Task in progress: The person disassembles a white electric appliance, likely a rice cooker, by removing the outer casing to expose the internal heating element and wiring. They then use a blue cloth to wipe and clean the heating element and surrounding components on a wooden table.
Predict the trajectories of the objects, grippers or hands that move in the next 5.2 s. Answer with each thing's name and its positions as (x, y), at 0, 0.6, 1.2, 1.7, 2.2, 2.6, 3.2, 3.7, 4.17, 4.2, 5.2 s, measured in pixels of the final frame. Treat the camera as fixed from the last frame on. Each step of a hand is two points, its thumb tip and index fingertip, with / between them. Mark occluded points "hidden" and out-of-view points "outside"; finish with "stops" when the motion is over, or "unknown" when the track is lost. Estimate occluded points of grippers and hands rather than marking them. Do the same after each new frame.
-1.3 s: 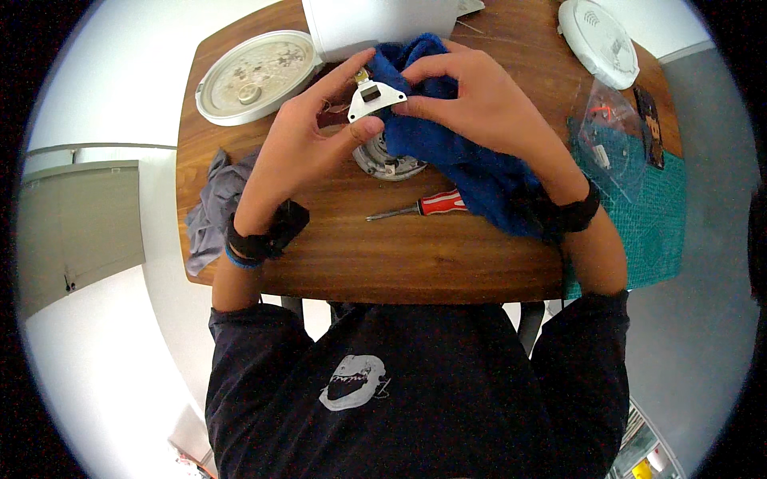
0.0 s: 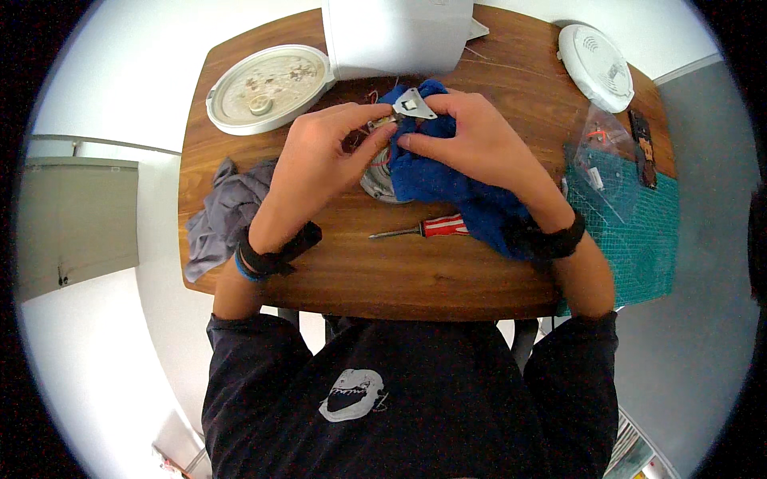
blue cloth: (455, 180) (460, 172) (475, 167) (472, 168) (458, 183) (460, 190) (462, 193) (466, 196) (484, 170) (486, 164) (522, 154)
metal switch bracket with wires: (405, 109) (391, 125) (399, 119) (395, 126) (390, 138) (393, 147) (391, 140) (397, 152) (412, 146) (411, 145) (398, 145)
round metal heating plate: (386, 174) (386, 174) (386, 174) (386, 174) (386, 174) (386, 174) (386, 174) (386, 174) (386, 174) (386, 174) (369, 162)
left hand: (383, 131)/(388, 108) (383, 138)/(384, 116) (382, 134)/(385, 111) (377, 143)/(383, 117) (391, 151)/(386, 118) (393, 160)/(393, 128) (395, 160)/(387, 118) (386, 160)/(382, 131) (379, 159)/(380, 145) (377, 159)/(380, 144) (359, 154)/(363, 137)
right hand: (406, 140)/(416, 122) (416, 136)/(399, 100) (446, 121)/(440, 90) (445, 118)/(441, 92) (413, 151)/(413, 112) (415, 146)/(411, 105) (415, 150)/(408, 111) (421, 157)/(417, 118) (469, 124)/(466, 88) (480, 112)/(481, 79) (512, 191)/(494, 164)

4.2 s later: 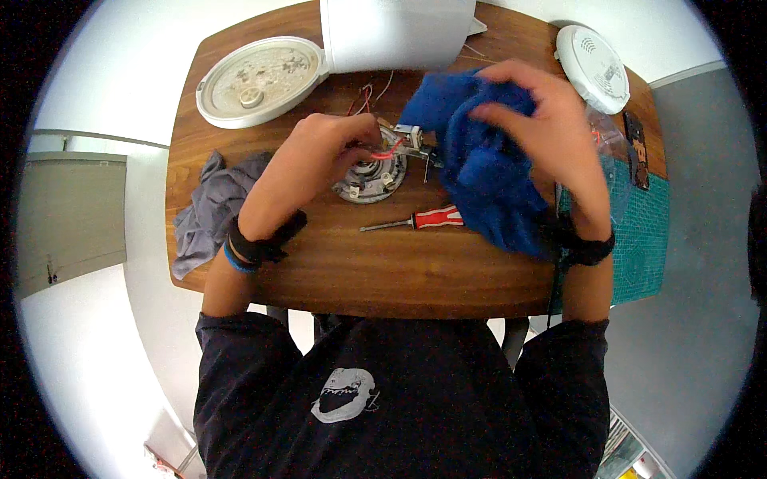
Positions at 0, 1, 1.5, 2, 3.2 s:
blue cloth: (482, 162) (518, 153) (546, 102) stops
metal switch bracket with wires: (405, 141) (391, 141) (398, 148) (396, 146) (362, 105)
round metal heating plate: (369, 169) (374, 158) (378, 155) (380, 165) (367, 151)
screwdriver with red and white striped handle: (422, 219) (422, 219) (422, 219) (441, 213) (493, 148)
left hand: (370, 154)/(373, 139) (351, 149)/(356, 131) (353, 150)/(359, 135) (372, 152)/(371, 137) (346, 133)/(353, 93)
right hand: (477, 110)/(479, 76) (506, 190)/(489, 162) (534, 155)/(512, 122) (480, 212)/(464, 188) (391, 192)/(377, 83)

